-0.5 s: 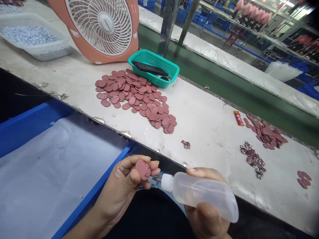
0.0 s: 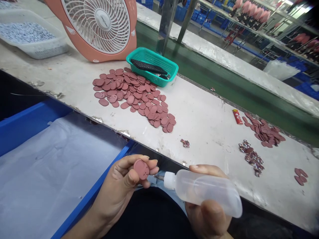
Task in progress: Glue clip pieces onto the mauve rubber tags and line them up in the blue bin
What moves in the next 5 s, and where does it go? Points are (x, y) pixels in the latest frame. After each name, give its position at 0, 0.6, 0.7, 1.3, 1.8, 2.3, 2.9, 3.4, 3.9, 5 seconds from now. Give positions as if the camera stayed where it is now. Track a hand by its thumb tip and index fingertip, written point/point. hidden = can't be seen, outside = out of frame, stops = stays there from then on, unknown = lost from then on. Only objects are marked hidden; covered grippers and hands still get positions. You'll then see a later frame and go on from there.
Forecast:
translucent glue bottle: (204, 191) (206, 190) (204, 186) (211, 168) (205, 122) (202, 126) stops
mauve rubber tag: (141, 169) (141, 169) (141, 170) (142, 166) (134, 157) (140, 162) (151, 175) (150, 176) (149, 177) (147, 179)
small mauve and white clip: hidden hidden hidden hidden hidden (185, 142) (162, 169) (159, 175) (155, 187) (153, 188)
left hand: (141, 171)/(146, 160) (138, 172)/(145, 162) (138, 173)/(145, 162) (141, 165)/(145, 158) (129, 148)/(137, 147) (137, 152)/(143, 152) (150, 166)/(157, 177) (149, 169)/(157, 178) (149, 172)/(156, 173) (149, 173)/(158, 181)
right hand: (212, 202)/(196, 170) (209, 199)/(197, 170) (209, 194)/(194, 168) (237, 175)/(201, 155) (194, 128)/(202, 120) (188, 143)/(185, 142) (160, 177)/(160, 172) (159, 183)/(158, 179) (159, 189)/(155, 187) (158, 194)/(146, 184)

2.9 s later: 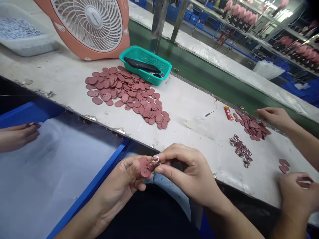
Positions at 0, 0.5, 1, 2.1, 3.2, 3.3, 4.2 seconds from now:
mauve rubber tag: (145, 167) (144, 169) (144, 171) (141, 172) (141, 145) (137, 144) (82, 132)
small mauve and white clip: (155, 161) (152, 167) (148, 178) (146, 179) (140, 151) (132, 152) hidden
left hand: (143, 158)/(151, 170) (142, 162)/(152, 171) (143, 165)/(150, 167) (143, 166)/(152, 174) (132, 158)/(137, 155) (135, 161)/(132, 158) (86, 129)/(85, 129)
right hand: (153, 168)/(153, 164) (152, 174)/(151, 170) (153, 180)/(149, 178) (151, 184)/(140, 175) (148, 154)/(142, 148) (141, 156)/(135, 148) (144, 154)/(133, 150)

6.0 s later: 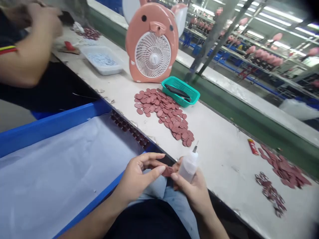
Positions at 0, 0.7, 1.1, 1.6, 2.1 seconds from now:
translucent glue bottle: (188, 167) (191, 168) (234, 190) (232, 194) (231, 194)
mauve rubber tag: (168, 171) (168, 168) (174, 168) (177, 172) (177, 172)
left hand: (165, 167)/(166, 157) (174, 173)/(172, 161) (172, 172)/(175, 162) (178, 176)/(178, 164) (178, 178)/(178, 165)
right hand: (171, 172)/(176, 166) (189, 173)/(190, 161) (251, 202)/(221, 179) (233, 217)/(219, 182) (236, 213)/(220, 183)

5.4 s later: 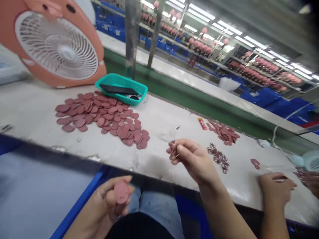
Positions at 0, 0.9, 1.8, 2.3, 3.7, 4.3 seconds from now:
mauve rubber tag: (121, 192) (116, 211) (117, 206) (111, 205) (110, 209) (102, 205)
small mauve and white clip: (173, 150) (120, 202) (118, 203) (115, 208) (114, 212) (107, 204)
left hand: (115, 190)/(125, 178) (109, 209)/(125, 205) (110, 202)/(127, 202) (106, 208)/(125, 202) (111, 207)/(123, 199) (95, 202)/(121, 192)
right hand: (177, 146)/(170, 147) (125, 206)/(117, 204) (124, 205)/(118, 207) (118, 211)/(111, 213) (116, 218)/(109, 215) (108, 212)/(103, 206)

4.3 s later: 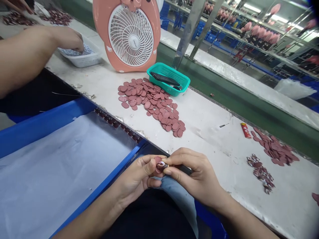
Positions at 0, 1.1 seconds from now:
mauve rubber tag: (158, 164) (112, 131)
small mauve and white clip: (162, 165) (115, 131)
left hand: (157, 159)/(166, 162) (115, 129)/(114, 129)
right hand: (165, 170)/(162, 164) (177, 161)/(173, 155)

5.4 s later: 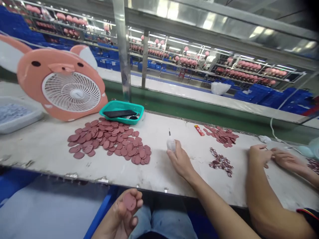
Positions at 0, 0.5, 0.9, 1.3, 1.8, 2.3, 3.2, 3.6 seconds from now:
translucent glue bottle: (171, 145) (188, 191) (178, 205) (176, 207) (176, 206) (179, 203) (178, 141) (173, 142)
left hand: (123, 200)/(131, 191) (121, 208)/(135, 196) (126, 209)/(136, 196) (128, 210)/(137, 198) (127, 209)/(136, 197) (128, 209)/(136, 198) (123, 199)/(124, 189) (124, 195)/(127, 189)
right hand: (167, 152)/(169, 145) (198, 196)/(180, 182) (182, 212)/(171, 192) (179, 212)/(170, 193) (181, 212)/(171, 191) (182, 211)/(173, 190) (173, 144)/(176, 138) (177, 165)/(178, 158)

